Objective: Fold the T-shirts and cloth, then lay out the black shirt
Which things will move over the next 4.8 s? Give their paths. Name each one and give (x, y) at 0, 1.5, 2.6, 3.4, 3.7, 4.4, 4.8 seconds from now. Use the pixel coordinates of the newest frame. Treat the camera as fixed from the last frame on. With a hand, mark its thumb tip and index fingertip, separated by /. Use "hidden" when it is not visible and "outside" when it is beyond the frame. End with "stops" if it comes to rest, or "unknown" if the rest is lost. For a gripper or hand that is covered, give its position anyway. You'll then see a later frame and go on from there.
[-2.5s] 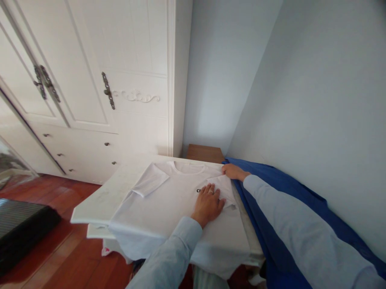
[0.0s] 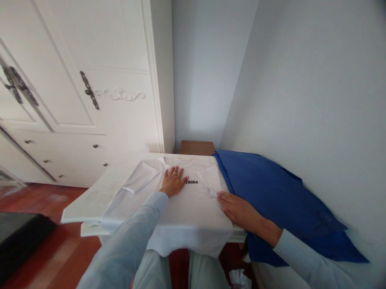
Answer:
right hand: (224, 208)/(215, 201) (200, 193)/(201, 181) (203, 183)/(204, 173) (203, 168)/(206, 161) (204, 173)/(206, 166) stops

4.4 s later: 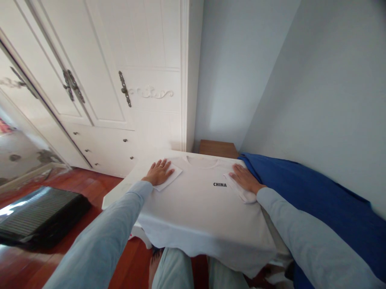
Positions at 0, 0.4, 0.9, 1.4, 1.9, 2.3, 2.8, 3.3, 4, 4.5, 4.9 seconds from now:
white T-shirt: (202, 205) (202, 205) (204, 204) (204, 204) (205, 205) (205, 210) (202, 217) (202, 231) (208, 265) (213, 212) (202, 178)
left hand: (173, 170)/(170, 162) (173, 169)/(170, 161) (142, 184)/(143, 179) (155, 255)/(151, 240) (157, 271)/(154, 262) outside/(149, 287) outside outside outside (146, 172)/(137, 161) (171, 138)/(168, 138)
right hand: (231, 174)/(231, 167) (231, 174)/(231, 167) (228, 197)/(223, 186) outside unknown

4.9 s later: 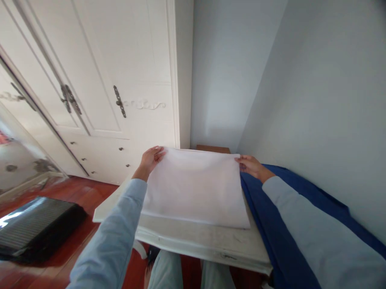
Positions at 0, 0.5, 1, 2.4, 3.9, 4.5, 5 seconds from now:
white T-shirt: (194, 186) (193, 194) (195, 193) stops
left hand: (162, 150)/(159, 150) (158, 166)/(153, 163) (161, 165)/(160, 162) (164, 199)/(167, 187) (148, 189)/(147, 189) (147, 183)/(146, 186) (159, 173)/(157, 175)
right hand: (234, 162)/(236, 161) (228, 173)/(230, 174) (237, 173)/(236, 169) (228, 231)/(222, 208) (238, 198)/(238, 197) (238, 190)/(237, 184) (231, 177)/(232, 175)

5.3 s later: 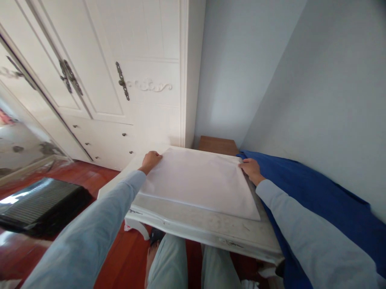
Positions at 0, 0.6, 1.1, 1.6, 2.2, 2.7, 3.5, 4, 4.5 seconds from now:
left hand: (160, 157)/(159, 159) (167, 169)/(168, 162) (175, 159)/(173, 153) (175, 156)/(171, 151) (151, 150)/(152, 153) unknown
right hand: (240, 165)/(241, 162) (229, 173)/(229, 167) (227, 174)/(228, 168) (227, 164)/(229, 161) (237, 163)/(236, 161) (234, 220)/(228, 211) (250, 200)/(237, 196) (251, 175)/(246, 174) (234, 162)/(234, 161)

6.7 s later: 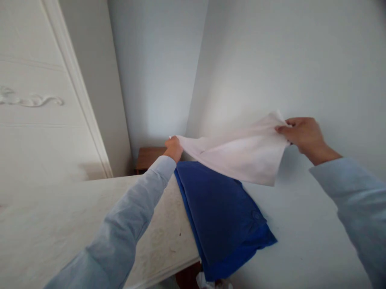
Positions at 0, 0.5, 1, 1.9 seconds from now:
white T-shirt: (241, 155) (219, 204) (218, 204) (223, 206)
right hand: (277, 130)/(279, 131) (255, 213)/(257, 212) (256, 209)/(259, 207) (256, 214)/(254, 217)

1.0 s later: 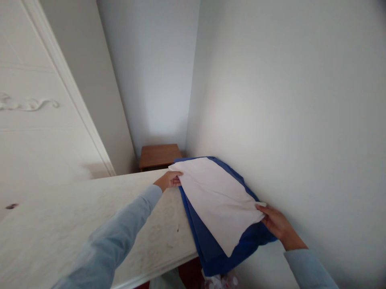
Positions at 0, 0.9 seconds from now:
left hand: (185, 174)/(181, 172) (207, 205)/(203, 210)
right hand: (256, 204)/(260, 201) (256, 209)/(254, 211)

